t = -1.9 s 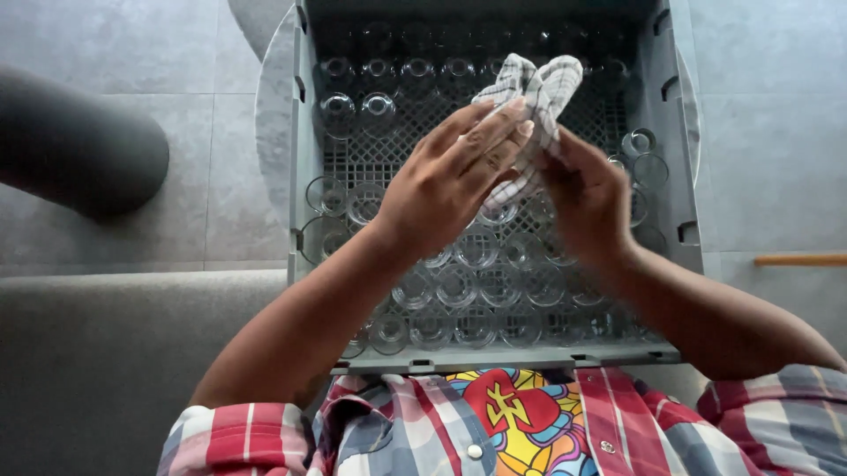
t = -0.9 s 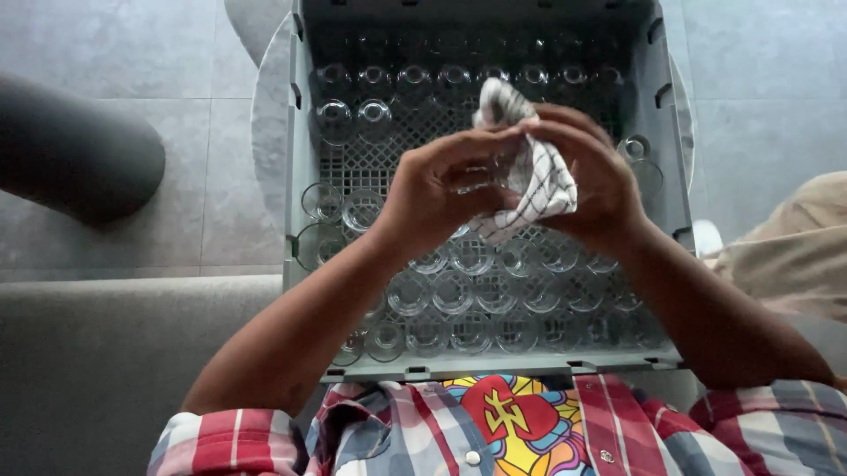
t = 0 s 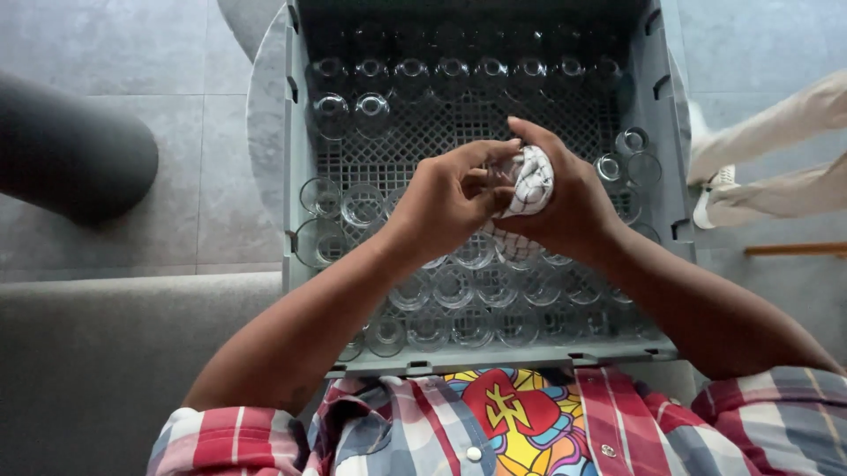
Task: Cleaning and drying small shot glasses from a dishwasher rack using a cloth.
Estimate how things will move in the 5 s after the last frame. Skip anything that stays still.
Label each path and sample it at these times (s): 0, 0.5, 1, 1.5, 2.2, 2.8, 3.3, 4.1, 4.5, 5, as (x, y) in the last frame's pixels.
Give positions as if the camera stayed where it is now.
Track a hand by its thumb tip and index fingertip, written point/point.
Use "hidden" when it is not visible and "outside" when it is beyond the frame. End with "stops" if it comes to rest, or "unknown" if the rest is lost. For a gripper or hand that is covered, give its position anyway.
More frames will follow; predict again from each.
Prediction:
white checkered cloth: (529, 188) (531, 190) (581, 137) (543, 181) (616, 122) (521, 185) (573, 176) (551, 161) (570, 162) (648, 98)
clear shot glass: (503, 175) (507, 163) (481, 127) (502, 151) (475, 120) (489, 153) (508, 148) (496, 144) (504, 158) (479, 130)
left hand: (515, 191)/(518, 145) (513, 171)/(518, 125) (478, 134)/(476, 97) (509, 162)/(507, 116) (460, 119)/(467, 91) (500, 158)/(496, 119) (515, 169)/(511, 115) (489, 155)/(491, 111) (506, 163)/(514, 122) (463, 121)/(475, 90)
right hand: (494, 216)/(516, 127) (498, 201)/(510, 148) (607, 82)/(594, 93) (496, 204)/(516, 184) (677, 84)/(657, 75) (492, 211)/(506, 180) (533, 183)/(551, 162) (512, 216)/(536, 139) (524, 225)/(520, 164) (722, 91)/(684, 57)

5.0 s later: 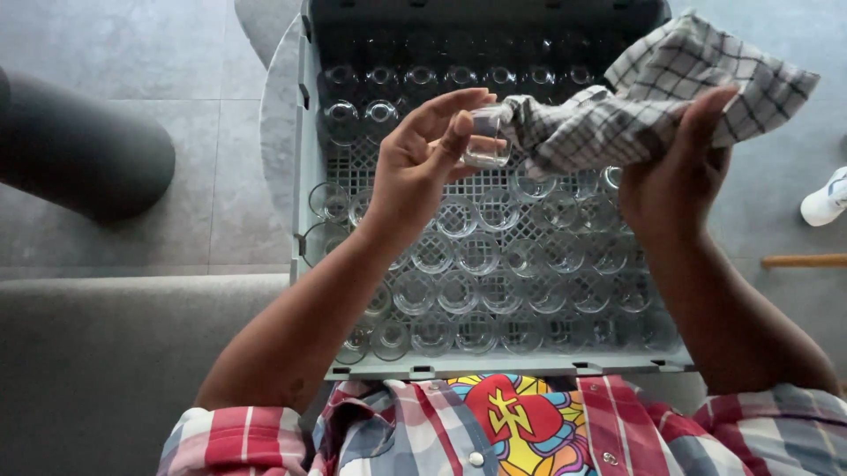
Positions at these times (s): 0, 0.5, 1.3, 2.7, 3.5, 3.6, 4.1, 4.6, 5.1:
white checkered cloth: (655, 106) (627, 155) (537, 203) (528, 200) (536, 224) (544, 227) (528, 211) (525, 191) (525, 187)
clear shot glass: (484, 136) (485, 134) (512, 162) (514, 166) (520, 171) (527, 172) (518, 161) (512, 145) (513, 141)
left hand: (468, 127)/(481, 97) (465, 125)/(482, 96) (518, 179)/(513, 132) (509, 185)/(512, 121) (529, 202)/(534, 139) (535, 203)/(543, 143) (519, 192)/(516, 123) (510, 178)/(511, 110) (500, 171)/(521, 141)
right hand: (729, 100)/(692, 64) (658, 138)/(645, 100) (511, 224)/(507, 191) (518, 221)/(528, 167) (515, 214)/(523, 160) (520, 213)/(523, 163) (513, 205)/(520, 164) (516, 188)/(523, 149) (528, 172)/(522, 148)

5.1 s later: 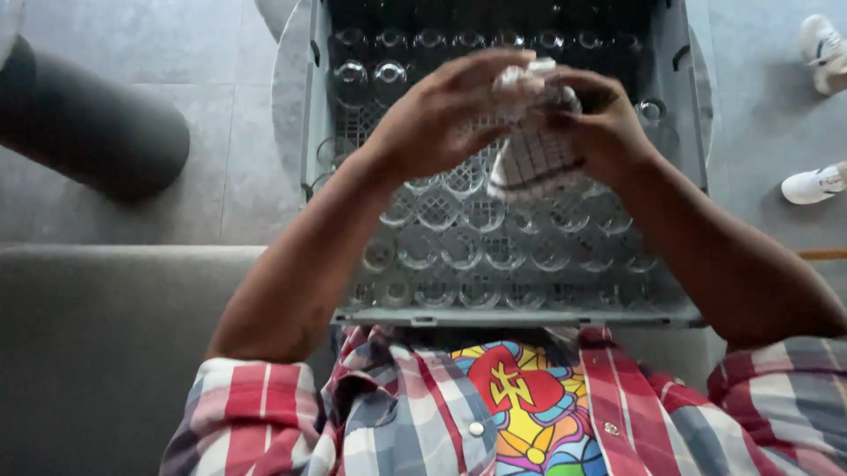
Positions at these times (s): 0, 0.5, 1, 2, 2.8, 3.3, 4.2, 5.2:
white checkered cloth: (535, 138) (530, 149) (518, 125) (508, 77) (510, 91) (511, 85) (529, 112) (527, 115)
clear shot glass: (524, 87) (522, 93) (501, 104) (494, 108) (488, 103) (478, 78) (508, 89) (510, 84)
left hand: (510, 116)/(532, 82) (511, 121)/(529, 93) (467, 88)/(461, 70) (467, 123)/(477, 110) (488, 137)/(486, 94) (498, 110)/(492, 51) (510, 118)/(521, 48) (514, 106)/(517, 46)
right hand: (538, 121)/(533, 97) (523, 128)/(527, 97) (509, 132)/(504, 116) (515, 118)/(494, 119) (532, 123)/(508, 101) (515, 114)/(503, 81) (513, 135)/(522, 100) (510, 122)/(519, 74)

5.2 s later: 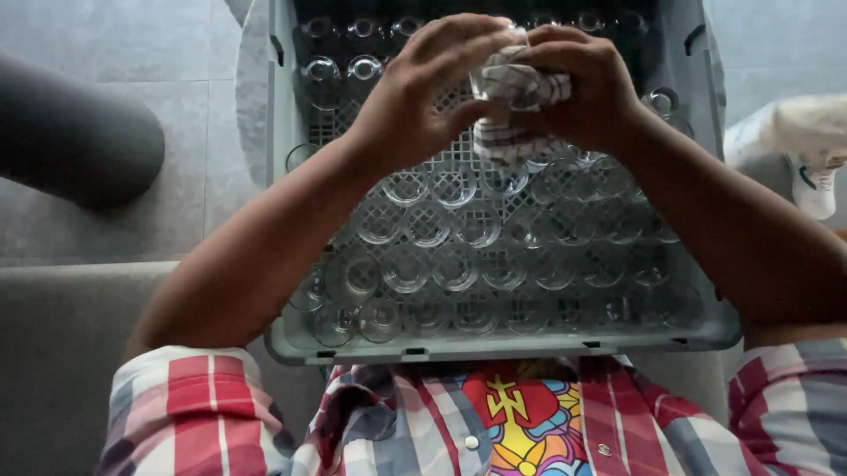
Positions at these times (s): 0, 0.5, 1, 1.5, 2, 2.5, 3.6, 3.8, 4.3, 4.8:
white checkered cloth: (521, 111) (526, 108) (534, 105) (532, 92) (522, 92) (520, 92) (517, 112) (520, 91) (516, 99) (516, 107)
clear shot glass: (500, 77) (504, 71) (505, 59) (510, 38) (509, 40) (507, 41) (505, 50) (515, 35) (507, 47) (500, 56)
left hand: (506, 102)/(507, 31) (501, 100)/(503, 22) (495, 96)/(498, 15) (497, 84)/(495, 7) (485, 56)/(487, 3) (488, 78)/(495, 20) (499, 96)/(511, 34) (487, 61)/outside (490, 70)/(499, 23) (498, 85)/(504, 31)
right hand: (502, 119)/(511, 63) (523, 110)/(524, 62) (531, 90)/(525, 58) (525, 75)/(526, 50) (516, 86)/(516, 54) (516, 85)/(520, 47) (518, 76)/(510, 61) (521, 82)/(520, 50) (514, 92)/(515, 54) (513, 100)/(512, 58)

